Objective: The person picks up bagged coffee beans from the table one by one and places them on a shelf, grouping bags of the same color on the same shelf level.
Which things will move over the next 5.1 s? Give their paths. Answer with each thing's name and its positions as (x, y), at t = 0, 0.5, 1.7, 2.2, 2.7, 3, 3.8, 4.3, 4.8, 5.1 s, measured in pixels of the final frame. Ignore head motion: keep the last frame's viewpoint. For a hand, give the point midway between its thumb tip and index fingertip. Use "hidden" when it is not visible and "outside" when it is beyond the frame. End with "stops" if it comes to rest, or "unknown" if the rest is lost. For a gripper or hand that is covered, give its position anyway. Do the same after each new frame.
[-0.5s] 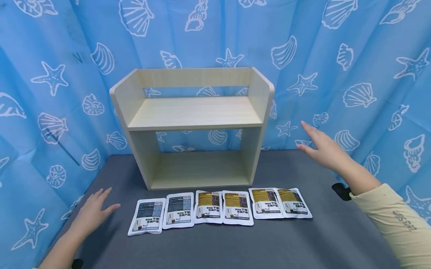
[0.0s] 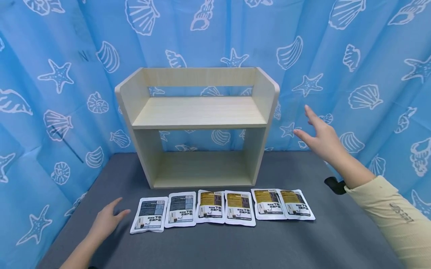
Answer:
white coffee bag with blue-gray label: (150, 215) (150, 215) hidden hidden (149, 216) (148, 214) (147, 207) (146, 201) (145, 196) (144, 195)
right hand: (304, 116) (299, 105) (282, 98) (279, 100) stops

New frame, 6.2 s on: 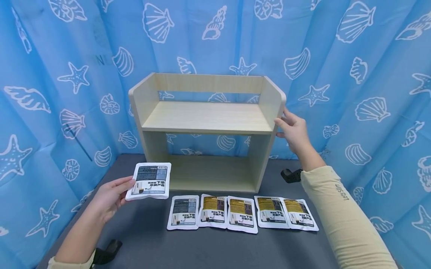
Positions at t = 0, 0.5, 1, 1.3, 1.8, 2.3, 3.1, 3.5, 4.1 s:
white coffee bag with blue-gray label: (150, 181) (149, 174) (150, 169) (149, 165) (149, 159) (151, 154) (155, 146) (157, 142) (160, 138)
left hand: (139, 180) (137, 172) (138, 166) (137, 163) (137, 156) (139, 151) (142, 143) (145, 139) (148, 135)

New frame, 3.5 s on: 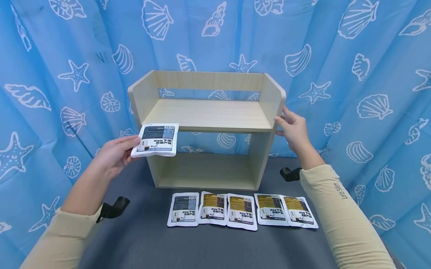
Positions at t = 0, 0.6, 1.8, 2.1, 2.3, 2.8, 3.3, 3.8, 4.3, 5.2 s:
white coffee bag with blue-gray label: (157, 140) (159, 136) (168, 124) (169, 121) (171, 121) (173, 116) (175, 113) stops
left hand: (145, 137) (147, 133) (157, 121) (159, 118) (161, 117) (162, 112) (165, 111) (166, 111) (159, 111) (148, 130)

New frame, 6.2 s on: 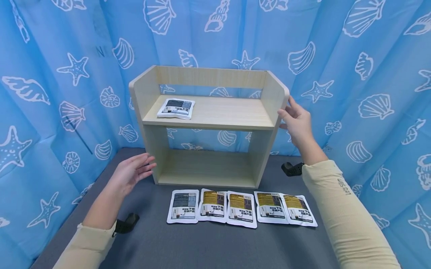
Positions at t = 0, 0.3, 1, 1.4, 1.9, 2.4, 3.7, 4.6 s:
left hand: (152, 154) (156, 161) (163, 175) (164, 181) (167, 188) (167, 194) (171, 204) (176, 203)

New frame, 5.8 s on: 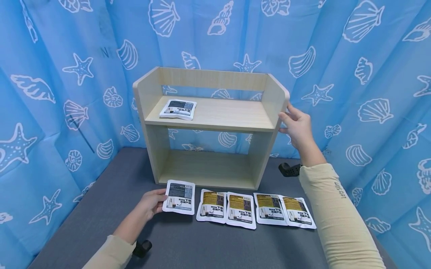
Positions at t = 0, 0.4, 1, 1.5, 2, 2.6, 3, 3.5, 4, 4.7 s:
white coffee bag with blue-gray label: (180, 197) (180, 193) (180, 187) (180, 183) (181, 178) (183, 172) (185, 168) (187, 161) (190, 156) (198, 139)
left hand: (172, 194) (171, 190) (172, 185) (172, 180) (172, 173) (174, 167) (175, 163) (177, 156) (179, 149) (186, 134)

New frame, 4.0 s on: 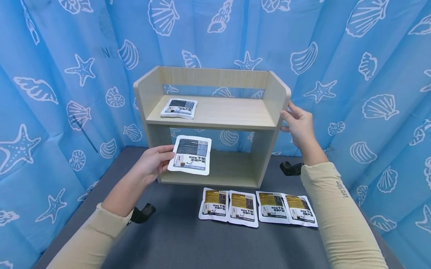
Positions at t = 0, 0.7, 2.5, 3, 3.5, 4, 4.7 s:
white coffee bag with blue-gray label: (191, 155) (198, 138) hidden (212, 109) stops
left hand: (180, 149) (187, 133) unknown
right hand: (288, 103) (289, 104) (289, 105) (290, 105) (290, 105) (292, 108) (323, 127)

